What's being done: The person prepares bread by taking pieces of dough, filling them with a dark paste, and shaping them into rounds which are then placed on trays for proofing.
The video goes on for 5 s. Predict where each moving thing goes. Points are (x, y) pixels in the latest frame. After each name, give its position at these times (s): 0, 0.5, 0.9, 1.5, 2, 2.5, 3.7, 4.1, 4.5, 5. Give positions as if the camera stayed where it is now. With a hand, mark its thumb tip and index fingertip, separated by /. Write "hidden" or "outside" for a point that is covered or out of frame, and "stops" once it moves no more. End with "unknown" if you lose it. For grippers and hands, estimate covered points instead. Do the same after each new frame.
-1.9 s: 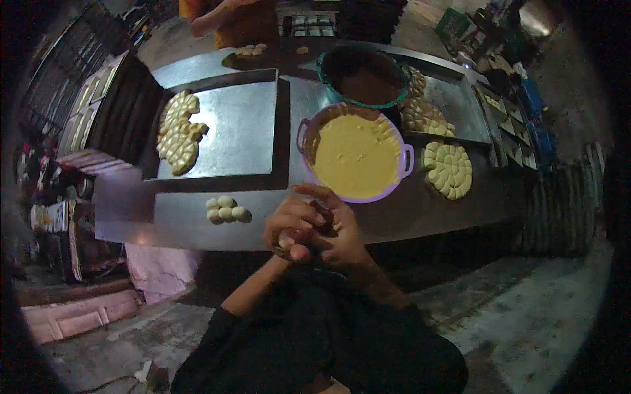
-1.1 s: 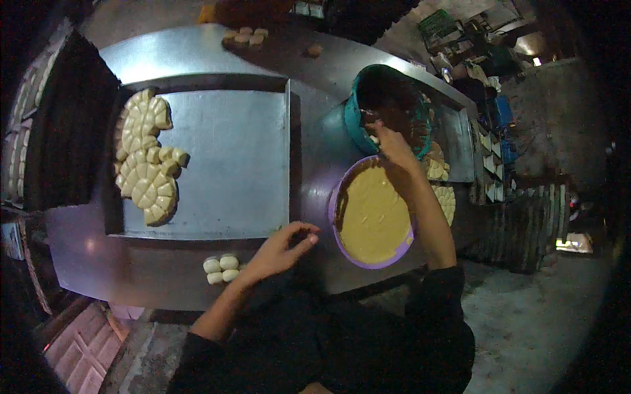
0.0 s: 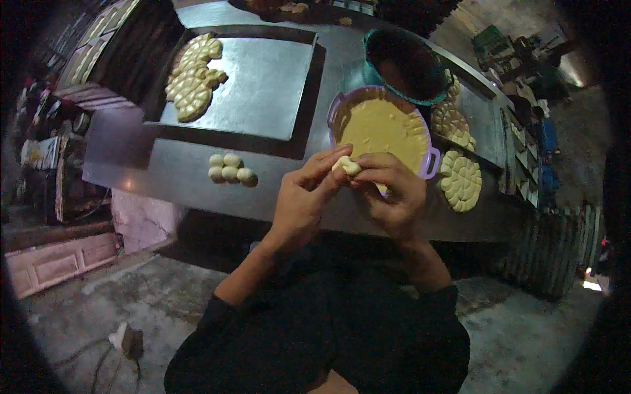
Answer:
pale dough piece: (346, 166) (355, 246) (315, 248) (243, 190) (247, 165) stops
pale dough piece: hidden hidden hidden hidden (224, 76) (224, 74) (378, 145) (379, 92) (377, 60) (326, 74)
left hand: (343, 170)/(347, 154) (348, 222)/(350, 214) (316, 223)/(321, 210) (232, 184)/(235, 180) (206, 184)/(208, 174) (190, 184)/(190, 173) (382, 170)/(377, 132) (335, 117)/(336, 104) (325, 91)/(333, 90) (318, 98)/(334, 96)
right hand: (353, 192)/(354, 170) (366, 236)/(363, 235) (329, 261)/(317, 230) (256, 191)/(259, 179) (257, 157)/(261, 152) (229, 75)/(242, 74) (386, 163)/(393, 133) (386, 73)/(385, 68) (391, 69)/(391, 69) (347, 116)/(353, 84)

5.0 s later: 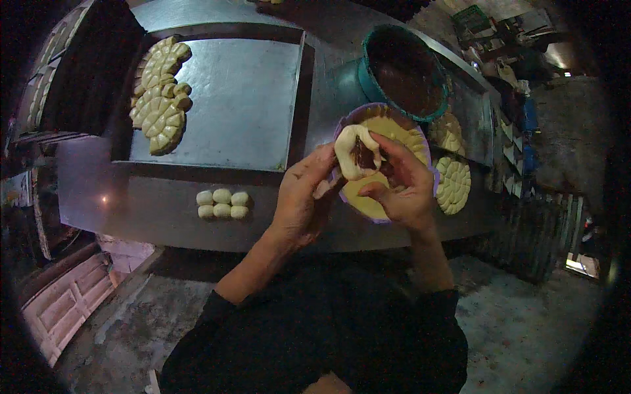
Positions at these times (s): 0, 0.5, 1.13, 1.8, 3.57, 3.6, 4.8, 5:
pale dough piece: (356, 152) (372, 263) (364, 312) (255, 238) hidden hidden (255, 213) (255, 213)
pale dough piece: hidden hidden hidden hidden (332, 235) (339, 237) (387, 89) (347, 125)
left hand: (331, 154)/(345, 143) (358, 254)/(369, 234) (353, 310)/(352, 285) (240, 229)/(239, 218) (319, 269)/(301, 237) (340, 280)/(325, 245) (326, 127)/(330, 116) (325, 127)/(338, 126)
right hand: (366, 178)/(373, 137) (373, 277)/(374, 276) (361, 320)/(369, 306) (259, 241)/(267, 221) (330, 243)/(332, 222) (338, 248)/(339, 227) (393, 77)/(387, 75) (366, 110)/(360, 92)

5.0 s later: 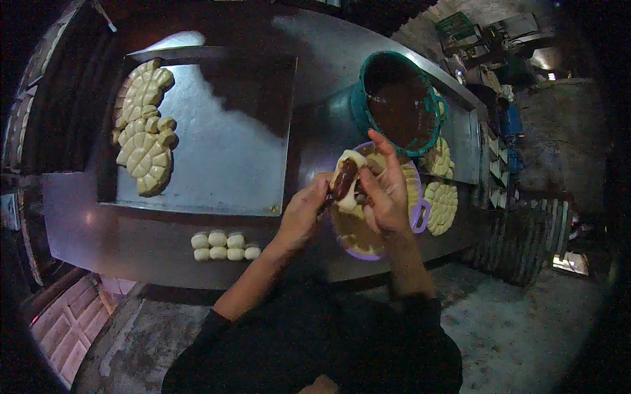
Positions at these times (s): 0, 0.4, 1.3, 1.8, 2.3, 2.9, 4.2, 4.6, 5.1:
pale dough piece: (348, 179) (354, 228) (319, 354) (226, 300) (277, 236) hidden hidden hidden hidden
left hand: (326, 182)/(338, 176) (347, 245)/(346, 216) (326, 353)/(328, 337) (221, 292)/(230, 279) (204, 252)/(203, 239) (215, 252)/(211, 223) (37, 265)/(37, 243) (53, 255)/(55, 241) (92, 232)/(98, 227)
right hand: (369, 166)/(363, 144) (361, 249)/(366, 229) (331, 346)/(334, 347) (227, 314)/(210, 293) (272, 242)/(275, 233) (239, 253)/(233, 226) unknown

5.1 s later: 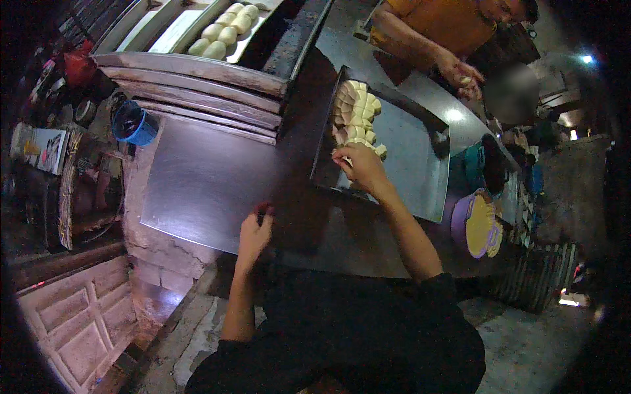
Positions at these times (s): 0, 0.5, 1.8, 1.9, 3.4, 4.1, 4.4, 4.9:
pale dough piece: (344, 161) (331, 175) (483, 195) hidden (488, 255) (475, 282) (457, 280) (401, 246)
left hand: (268, 210)/(266, 207) (313, 217)/(311, 208) (470, 226)/(464, 207) (456, 218)/(455, 212) (489, 254)/(486, 249) (474, 285)/(472, 274) (454, 276)/(449, 268) (398, 243)/(392, 234)
right hand: (337, 157)/(335, 150) (341, 171)/(337, 165) (489, 197)/(490, 185) (485, 173)/(484, 165) (486, 273)/(494, 266) (476, 288)/(484, 278) (462, 290)/(471, 276) (402, 250)/(401, 238)

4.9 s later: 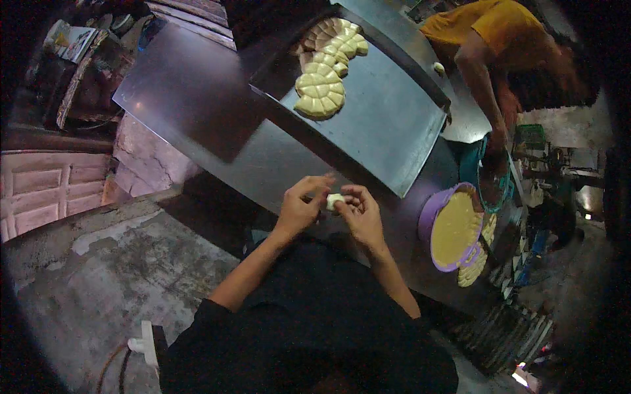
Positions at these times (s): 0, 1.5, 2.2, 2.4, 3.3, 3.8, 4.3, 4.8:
pale dough piece: (335, 201) (320, 189) stops
pale dough piece: hidden (440, 259) (477, 213) (481, 173) (444, 194) (456, 255) (434, 308) (419, 294)
left hand: (328, 189)/(328, 178) (442, 306)/(458, 260) (438, 226)/(443, 217) (421, 202)/(424, 203) (436, 173)/(439, 183) (460, 261)/(460, 241) (441, 296)/(441, 286) (420, 284)/(422, 275)
right hand: (335, 206)/(340, 191) (435, 268)/(444, 252) (481, 221)/(487, 208) (486, 173)/(482, 169) (457, 206)/(461, 189) (451, 274)/(462, 266) (438, 315)/(446, 312) (411, 309)/(438, 294)

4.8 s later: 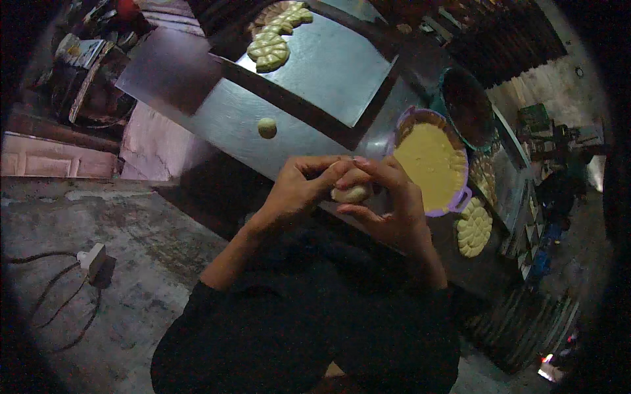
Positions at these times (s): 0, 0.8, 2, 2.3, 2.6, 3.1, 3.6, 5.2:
pale dough piece: (350, 189) (273, 123) (268, 113) stops
pale dough piece: hidden hidden (249, 82) (351, 144) (403, 184) (427, 110) (454, 119) (398, 219)
left hand: (343, 170)/(356, 170) (233, 116)/(237, 115) (234, 109)/(238, 100) (339, 145)/(345, 129) (381, 239)/(405, 193) (389, 142)/(390, 126) (359, 100)/(367, 108) (400, 197)/(399, 190)
right hand: (341, 212)/(354, 159) (277, 118)/(278, 113) (257, 84)/(261, 66) (349, 146)/(356, 129) (399, 192)/(403, 157) (435, 112)/(441, 100) (463, 103)/(459, 109) (409, 224)/(411, 222)

